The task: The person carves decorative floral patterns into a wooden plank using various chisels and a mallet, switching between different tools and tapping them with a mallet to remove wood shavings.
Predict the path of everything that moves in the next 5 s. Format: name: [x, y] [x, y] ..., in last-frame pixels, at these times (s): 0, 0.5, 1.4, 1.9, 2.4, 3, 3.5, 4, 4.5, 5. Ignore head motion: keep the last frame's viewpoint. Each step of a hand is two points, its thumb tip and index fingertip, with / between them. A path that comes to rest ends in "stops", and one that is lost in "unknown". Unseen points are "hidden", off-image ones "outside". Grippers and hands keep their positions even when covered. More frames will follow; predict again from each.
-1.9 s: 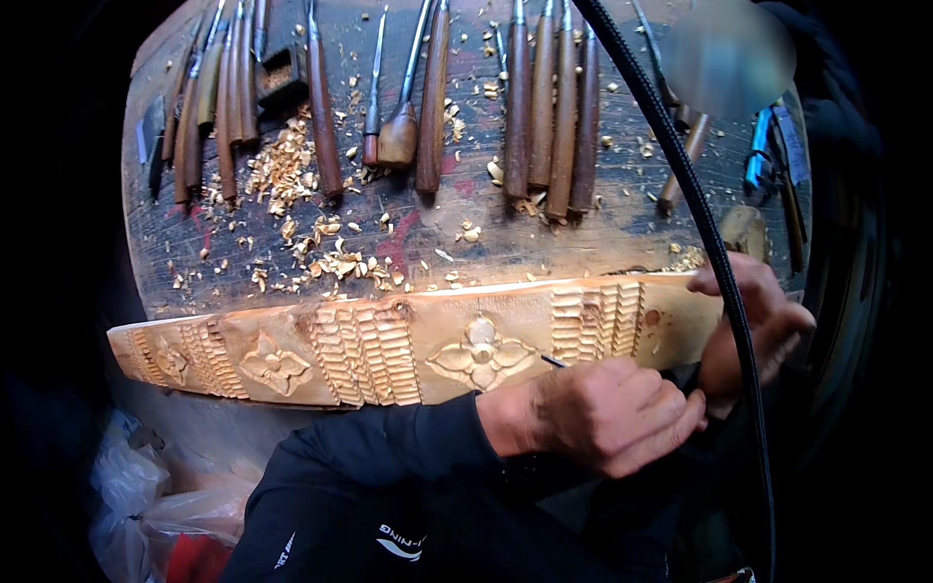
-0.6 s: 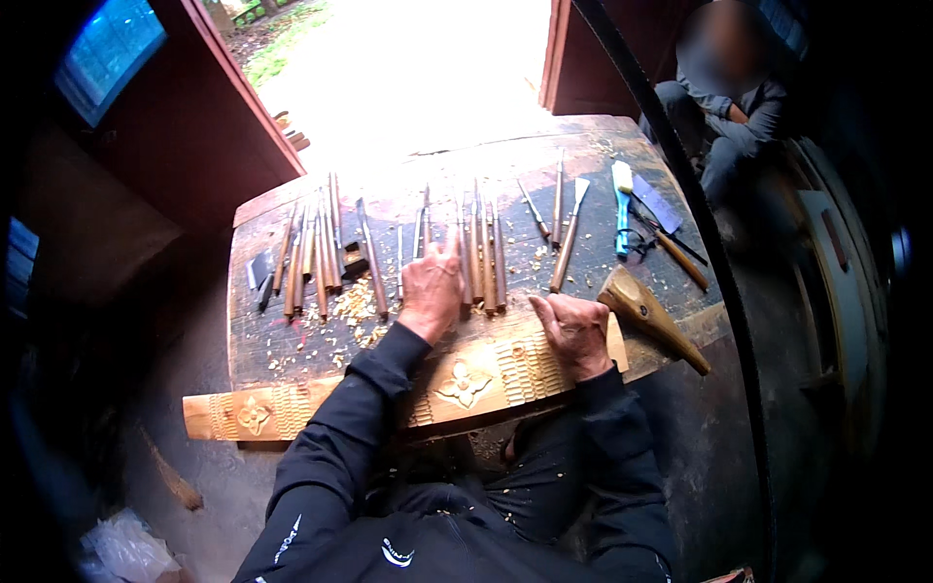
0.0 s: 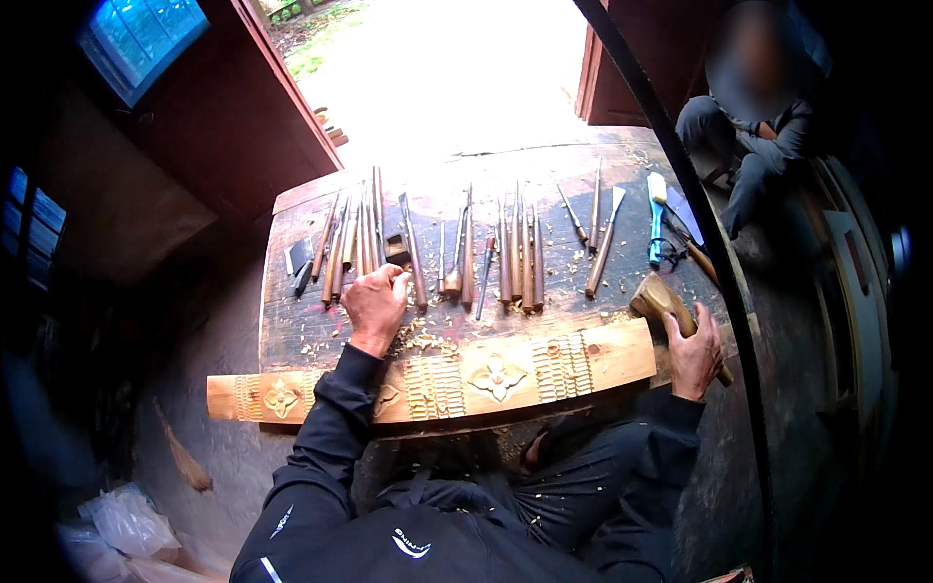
wooden mallet: [674, 319] [693, 298] [674, 343] [665, 339] [657, 335] [663, 331] [658, 335] [656, 334] [643, 324] [635, 410]
chisel with bulbous wooden handle: [456, 259] [456, 259] [475, 253] [467, 278] [457, 291] [490, 322] [495, 328] [512, 346] [519, 359] [511, 371]
left hand: [406, 274]/[398, 273] [448, 287]/[464, 278] [464, 277]/[482, 273] [425, 301]/[415, 268] [471, 334]/[469, 318] [483, 356]/[492, 334] [485, 356]/[492, 339] [488, 364]/[487, 357] [491, 366]/[491, 365] [502, 383]/[509, 371]
right hand: [670, 319]/[695, 303] [680, 314]/[705, 306] [702, 316]/[667, 305] [689, 307]/[654, 299] [676, 301]/[643, 296] [677, 307]/[644, 297] [675, 306]/[644, 296] [669, 308]/[640, 297] [627, 323]/[609, 322] [615, 372]/[658, 344]

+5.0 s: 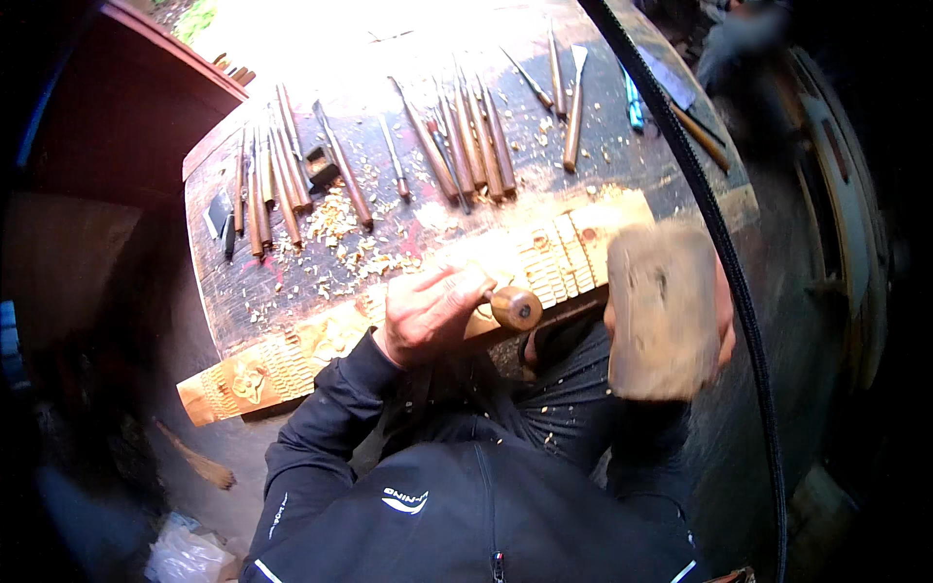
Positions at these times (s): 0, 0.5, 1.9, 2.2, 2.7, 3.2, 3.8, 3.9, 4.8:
wooden mallet: [662, 313] [693, 398] [629, 241] [622, 238] [621, 236] [620, 236] [601, 223] [608, 218] [699, 241]
chisel with bulbous wooden handle: [504, 303] [527, 309] [366, 244] [363, 274] [382, 281] [398, 289] [444, 282] [439, 278] [522, 280]
left hand: [484, 298]/[491, 283] [487, 298]/[495, 285] [423, 281]/[419, 268] [425, 293]/[428, 279] [439, 290]/[441, 279] [450, 293]/[453, 278] [450, 292]/[453, 285] [453, 291]/[456, 284] [462, 295]/[471, 279]
right hand: [644, 275]/[699, 234] [649, 317]/[682, 271] [633, 218]/[610, 189] [626, 217]/[602, 189] [617, 220]/[596, 190] [611, 222]/[588, 215] [574, 253]/[574, 219] [576, 255]/[579, 219] [633, 241]/[698, 177]

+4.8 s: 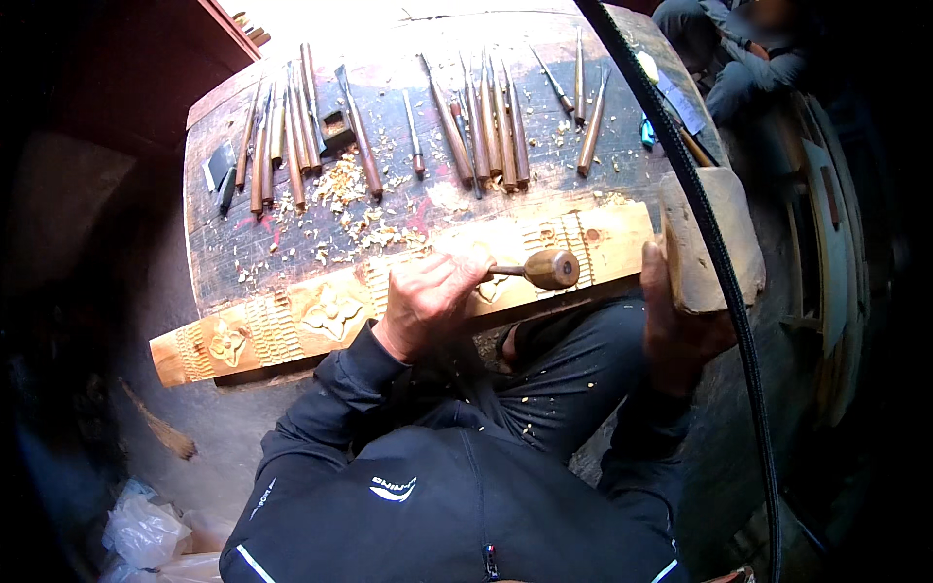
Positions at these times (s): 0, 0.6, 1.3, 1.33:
wooden mallet: [706, 248] [679, 216] [619, 225] [619, 224]
chisel with bulbous wooden handle: [529, 270] [508, 277] [360, 240] [368, 241]
left hand: [468, 277]/[481, 261] [460, 282]/[483, 262] [434, 272]/[427, 256] [437, 274]/[432, 259]
right hand: [648, 240]/[711, 194] [636, 226]/[689, 190] [607, 211]/[597, 198] [605, 210]/[596, 199]

